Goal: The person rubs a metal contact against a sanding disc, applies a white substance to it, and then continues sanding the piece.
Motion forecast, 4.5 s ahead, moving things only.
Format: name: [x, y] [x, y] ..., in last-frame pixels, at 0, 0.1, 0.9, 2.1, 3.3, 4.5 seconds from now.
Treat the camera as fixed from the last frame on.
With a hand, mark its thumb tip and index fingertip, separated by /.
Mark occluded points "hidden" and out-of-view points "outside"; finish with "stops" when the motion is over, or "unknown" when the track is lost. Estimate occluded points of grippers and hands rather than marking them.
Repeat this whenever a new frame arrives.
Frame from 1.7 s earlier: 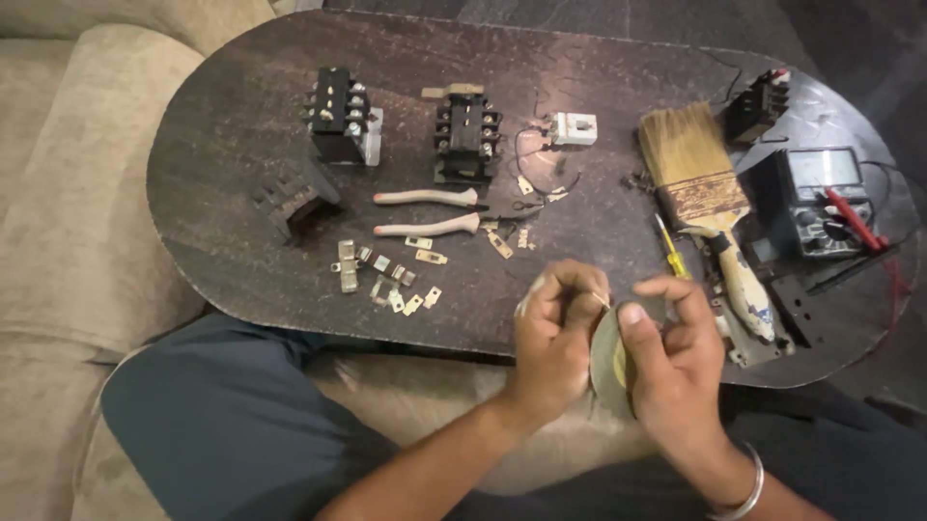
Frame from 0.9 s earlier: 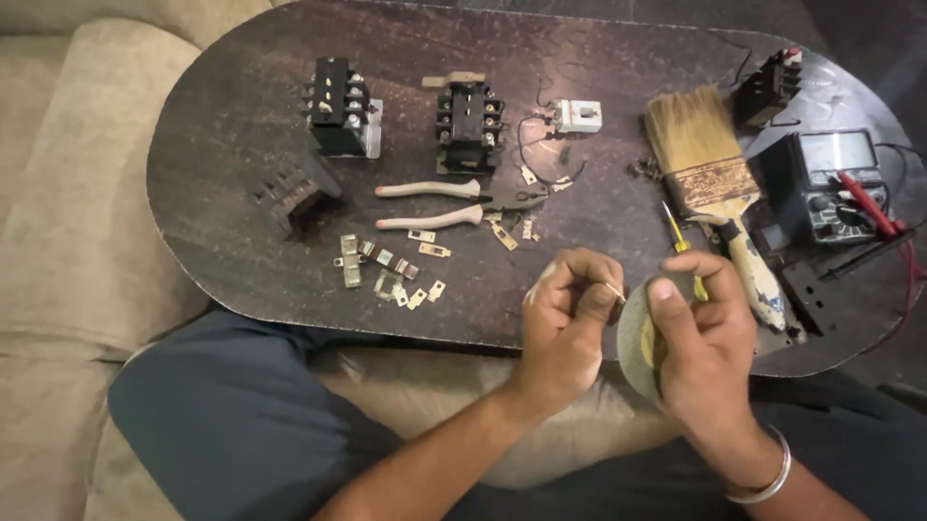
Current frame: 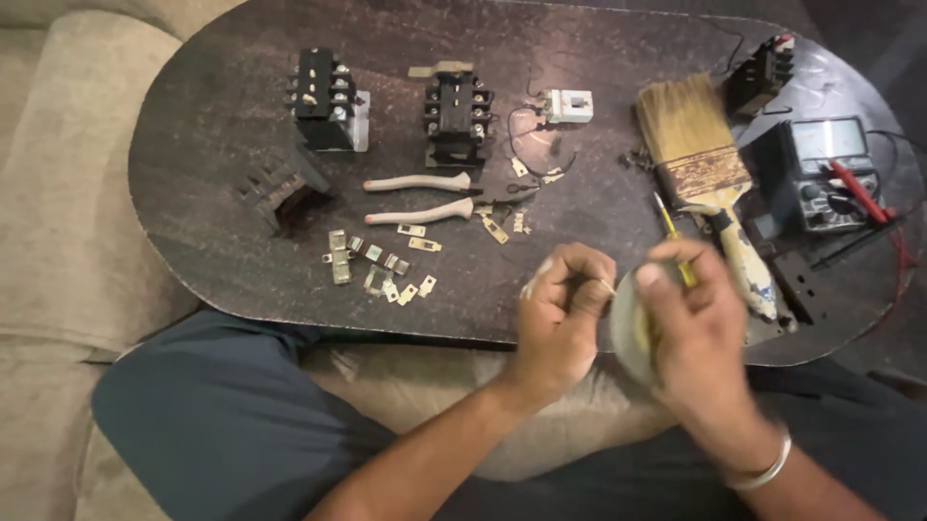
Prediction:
grey sanding disc with yellow label: [639, 323] [618, 345] [618, 341] [623, 332] [696, 286] [690, 270]
small flat brass contact: [607, 288] [601, 284] [599, 279] [598, 273] [628, 312] [606, 257]
left hand: [607, 281]/[604, 284] [603, 276]/[599, 279] [600, 274]/[597, 271] [594, 267]/[597, 267] [627, 304]/[622, 299] [590, 263]/[604, 259]
right hand: [640, 281]/[646, 264] [617, 299]/[625, 280] [613, 300]/[618, 282] [614, 290]/[613, 272] [711, 256]/[729, 215] [695, 245]/[713, 201]

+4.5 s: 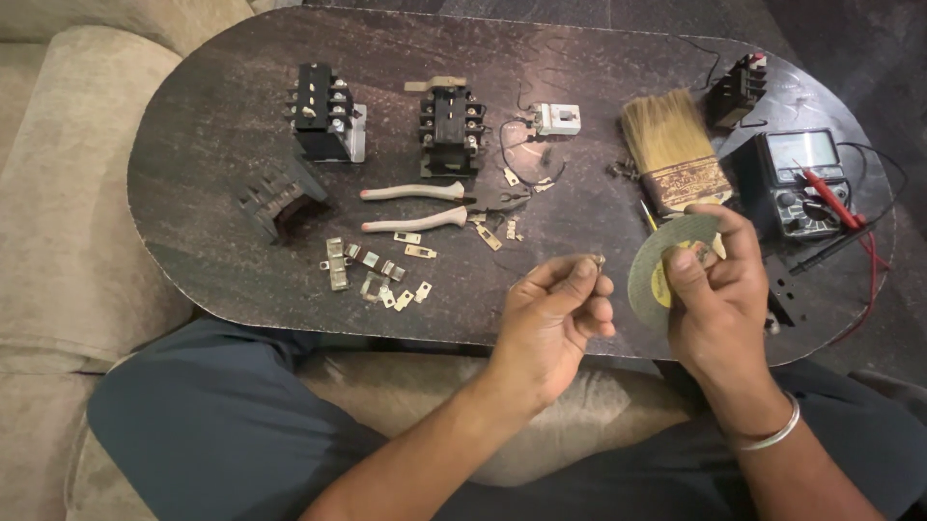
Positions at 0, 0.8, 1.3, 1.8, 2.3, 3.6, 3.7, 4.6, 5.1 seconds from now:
grey sanding disc with yellow label: [676, 274] [659, 275] [664, 343] [672, 332] [690, 317] [634, 308] [613, 343] [659, 298] [643, 310]
small flat brass contact: [597, 262] [606, 290] [611, 320] [616, 308] [605, 291] [603, 299] [605, 299] [607, 305] [597, 297]
left hand: [581, 268]/[595, 264] [596, 285]/[600, 281] [619, 346]/[600, 308] [617, 329]/[604, 301] [599, 296]/[600, 286] [593, 307]/[598, 298] [597, 303]/[599, 293] [604, 307]/[610, 301] [598, 296]/[599, 293]
right hand: [681, 249]/[696, 208] [657, 257]/[673, 208] [697, 318]/[670, 317] [629, 312]/[641, 301] [735, 262]/[656, 266] [647, 248]/[646, 255] [617, 276]/[619, 277] [672, 262]/[682, 222] [644, 270]/[645, 247]

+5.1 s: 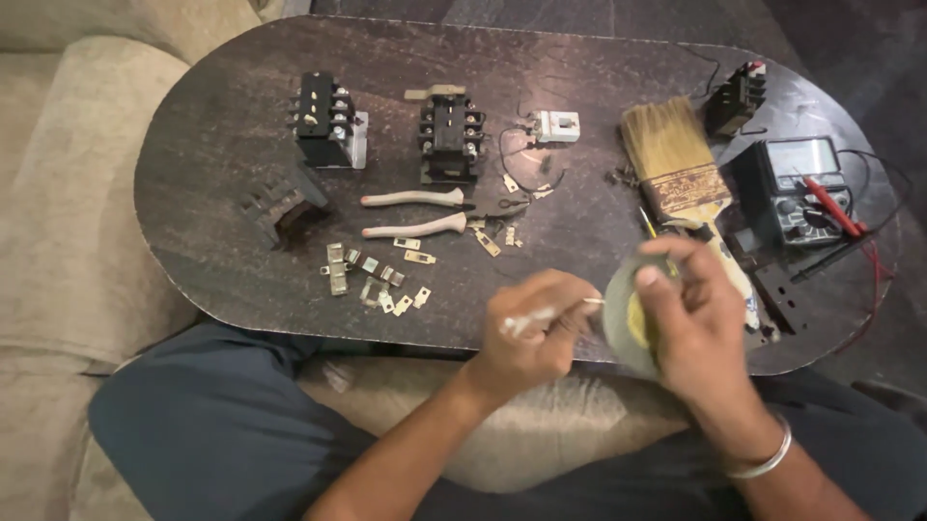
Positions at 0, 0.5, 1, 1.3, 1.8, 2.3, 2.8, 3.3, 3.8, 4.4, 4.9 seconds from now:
grey sanding disc with yellow label: [642, 314] [620, 314] [617, 303] [610, 314] [602, 314] [624, 298] [611, 308] [633, 309] [643, 289] [645, 285] [685, 261]
small flat brass contact: [594, 301] [582, 277] [579, 280] [573, 275] [571, 274] [589, 289] [574, 277] [581, 274] [591, 295] stops
left hand: [595, 301]/[597, 297] [580, 275]/[582, 274] [578, 282]/[582, 281] [575, 276]/[579, 277] [571, 276]/[576, 274] [588, 296]/[592, 292] [575, 283]/[582, 277] [578, 278]/[582, 275] [596, 298]/[594, 289] [599, 305]/[604, 299] [600, 304]/[604, 303]
right hand: [643, 274]/[644, 251] [619, 274]/[621, 251] [615, 262]/[610, 244] [604, 274]/[600, 255] [599, 278]/[597, 260] [619, 254]/[610, 243] [611, 270]/[602, 256] [629, 263]/[623, 245] [635, 263]/[647, 224] [641, 253]/[655, 226] [704, 233]/[710, 194]

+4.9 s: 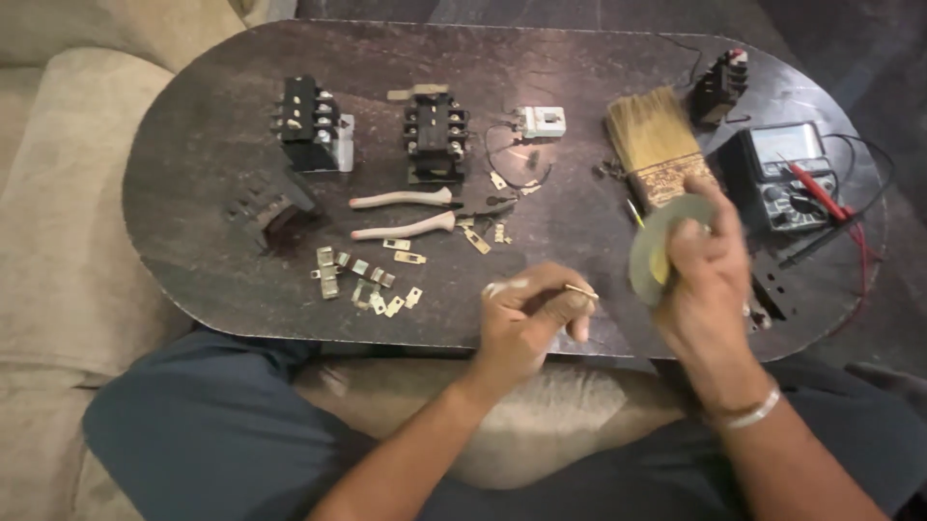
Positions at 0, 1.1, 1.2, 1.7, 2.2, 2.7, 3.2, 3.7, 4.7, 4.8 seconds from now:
grey sanding disc with yellow label: [668, 253] [612, 264] [569, 311] [583, 316] [677, 246] [653, 264] [642, 272] [654, 231] [612, 258] [611, 257]
small flat brass contact: [581, 291] [576, 293] [577, 292] [582, 286] [587, 280] [601, 292] [590, 297] [632, 321] [458, 282] [444, 279]
left hand: [583, 299]/[588, 298] [566, 290]/[574, 288] [541, 284]/[562, 275] [554, 287]/[571, 283] [568, 284]/[584, 289] [586, 294]/[570, 309] [578, 292]/[569, 309] [618, 321]/[621, 330] [446, 289]/[456, 267] [434, 289]/[439, 252]
right hand: [684, 224]/[689, 186] [621, 239]/[618, 198] [576, 292]/[576, 245] [585, 294]/[584, 249] [701, 217]/[709, 183] [664, 246]/[691, 219] [647, 256]/[681, 224] [664, 204]/[665, 184] [600, 245]/[610, 216] [598, 243]/[609, 214]

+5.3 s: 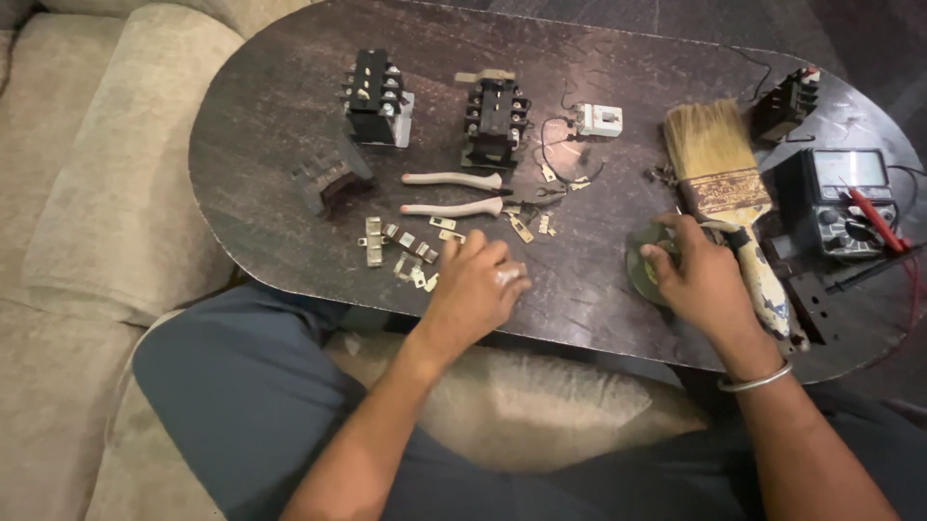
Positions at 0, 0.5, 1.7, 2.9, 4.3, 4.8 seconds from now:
grey sanding disc with yellow label: [656, 262] [641, 270] [610, 279] [613, 286] [622, 279] [612, 293]
small flat brass contact: [528, 266] [563, 269] [578, 256] [583, 257] stops
left hand: [526, 286]/[522, 277] [559, 273]/[560, 263] [577, 266]/[576, 260] [581, 268]/[575, 265] stops
right hand: [646, 250]/[661, 221] [632, 271]/[652, 228] [601, 313]/[600, 253] [600, 319]/[604, 257] [613, 310]/[612, 249] [600, 326]/[601, 276]

